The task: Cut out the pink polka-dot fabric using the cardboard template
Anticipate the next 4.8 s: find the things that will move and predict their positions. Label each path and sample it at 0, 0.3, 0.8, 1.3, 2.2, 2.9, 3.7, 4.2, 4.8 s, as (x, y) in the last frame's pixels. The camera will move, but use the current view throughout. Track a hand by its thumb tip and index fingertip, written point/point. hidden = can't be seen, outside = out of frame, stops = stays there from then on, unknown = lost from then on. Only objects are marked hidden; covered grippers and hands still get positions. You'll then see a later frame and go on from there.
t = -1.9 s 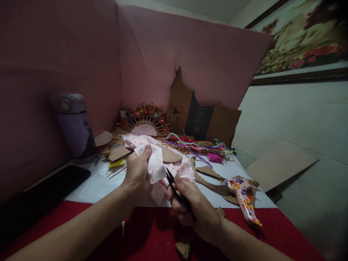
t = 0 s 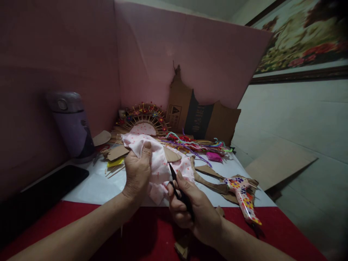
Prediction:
black thread snips: (178, 188) (178, 188) (179, 189) (178, 190) (177, 192) (178, 192) (174, 194) (170, 197) (172, 195)
left hand: (153, 142)/(151, 151) (154, 141)/(150, 153) (156, 142)/(151, 154) (156, 143)/(154, 150) (161, 147)/(160, 152) (161, 147)/(160, 152) (162, 148)/(161, 153) (163, 148)/(161, 154) (162, 147)/(159, 152)
right hand: (180, 170)/(171, 193) (180, 170)/(172, 193) (179, 172)/(172, 193) (179, 173)/(172, 196) (177, 177)/(172, 200) (176, 178)/(173, 200) (174, 185)/(173, 207) (170, 191)/(171, 212) (173, 185)/(171, 207)

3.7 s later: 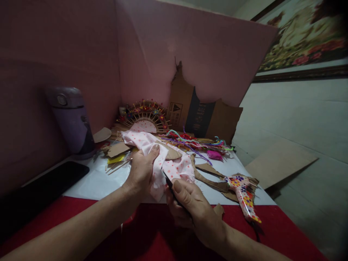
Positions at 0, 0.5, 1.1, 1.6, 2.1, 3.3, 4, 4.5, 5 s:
black thread snips: (175, 191) (170, 194) (172, 192) (181, 184) (178, 185) (175, 191) (172, 195) (169, 196) (162, 201)
left hand: (163, 145)/(161, 150) (164, 145)/(161, 151) (162, 144)/(159, 149) (161, 145)/(159, 150) (159, 142)/(155, 145) (150, 137)/(147, 141) (152, 139)/(148, 142) (157, 143)/(154, 145) (161, 146)/(158, 149)
right hand: (174, 181)/(173, 203) (171, 188)/(170, 208) (173, 182)/(171, 204) (184, 167)/(176, 188) (181, 167)/(173, 190) (173, 175)/(169, 198) (171, 176)/(167, 202) (168, 180)/(166, 206) (161, 193)/(164, 213)

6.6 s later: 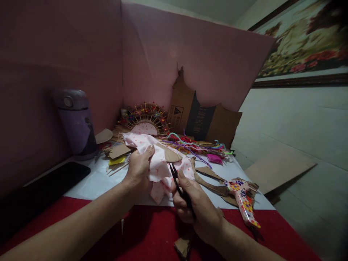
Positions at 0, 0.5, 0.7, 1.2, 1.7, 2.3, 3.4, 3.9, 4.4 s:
black thread snips: (179, 188) (177, 191) (178, 189) (177, 191) (178, 189) (171, 191) (162, 219) (172, 191) (178, 190)
left hand: (157, 146)/(154, 149) (153, 143)/(151, 145) (152, 143)/(150, 145) (153, 142)/(151, 144) (157, 144)/(155, 147) (158, 145)/(155, 146) (165, 153)/(164, 153) (158, 146)/(155, 148) (156, 144)/(153, 147)
right hand: (183, 169)/(174, 189) (177, 172)/(171, 195) (179, 171)/(172, 193) (178, 171)/(171, 194) (180, 172)/(172, 195) (172, 184)/(168, 204) (153, 221)/(162, 228) (172, 183)/(170, 202) (180, 171)/(172, 194)

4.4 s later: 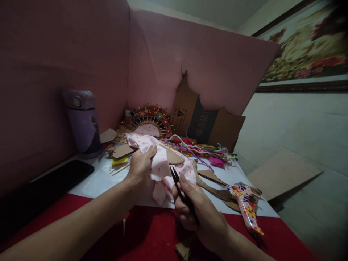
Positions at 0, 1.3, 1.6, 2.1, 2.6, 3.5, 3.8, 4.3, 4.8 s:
black thread snips: (181, 192) (179, 196) (179, 197) (180, 196) (179, 197) (176, 197) (173, 196) stops
left hand: (160, 146)/(156, 148) (155, 143)/(151, 144) (154, 142)/(151, 144) (154, 142)/(151, 144) (154, 142)/(151, 143) (163, 149)/(161, 150) (165, 151)/(163, 152) stops
right hand: (183, 173)/(175, 195) (179, 176)/(173, 200) (179, 177)/(172, 201) (179, 176)/(173, 199) (178, 177)/(172, 201) (176, 184)/(172, 207) (174, 189)/(171, 210) (172, 193)/(170, 213) (172, 192)/(171, 213)

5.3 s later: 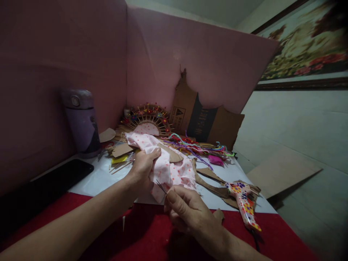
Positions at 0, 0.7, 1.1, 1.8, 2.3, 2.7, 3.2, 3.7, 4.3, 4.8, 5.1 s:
pink polka-dot fabric: (163, 165) (164, 165) (165, 166) (165, 166) (163, 165) (164, 166) (162, 166) (157, 161) (156, 162) (158, 163) (161, 163)
black thread snips: (168, 196) (163, 211) (157, 228) (159, 218) (187, 184) (198, 172) (197, 153) (178, 185) (174, 187) (175, 187) (176, 186)
left hand: (164, 150)/(161, 151) (166, 151)/(163, 152) (169, 154)/(167, 154) (167, 154)/(166, 154) (164, 151)/(162, 152) (165, 149)/(162, 150) (163, 146)/(159, 148) (156, 141)/(152, 144) (151, 140)/(147, 141) (154, 141)/(150, 144) (157, 143)/(152, 145)
right hand: (169, 192)/(168, 211) (156, 212)/(164, 225) (148, 240)/(154, 235) (153, 227)/(159, 224) (187, 167)/(179, 183) (202, 153)/(192, 166) (198, 136)/(191, 150) (179, 165)/(171, 186) (175, 169)/(167, 192) (174, 168)/(167, 190) (176, 167)/(168, 187)

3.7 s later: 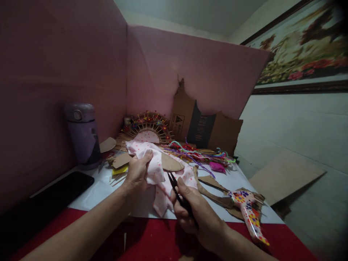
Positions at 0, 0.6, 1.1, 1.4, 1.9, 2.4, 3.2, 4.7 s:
left hand: (157, 151)/(153, 153) (152, 150)/(148, 151) (155, 151)/(151, 154) (158, 153)/(153, 155) (160, 154)/(155, 157) (161, 154)/(155, 157) (161, 154)/(156, 158) (163, 155)/(158, 159)
right hand: (181, 176)/(173, 198) (177, 180)/(170, 205) (175, 180)/(169, 202) (178, 178)/(170, 199) (178, 180)/(172, 200) (178, 179)/(174, 198) (177, 181)/(173, 200) (179, 180)/(171, 200)

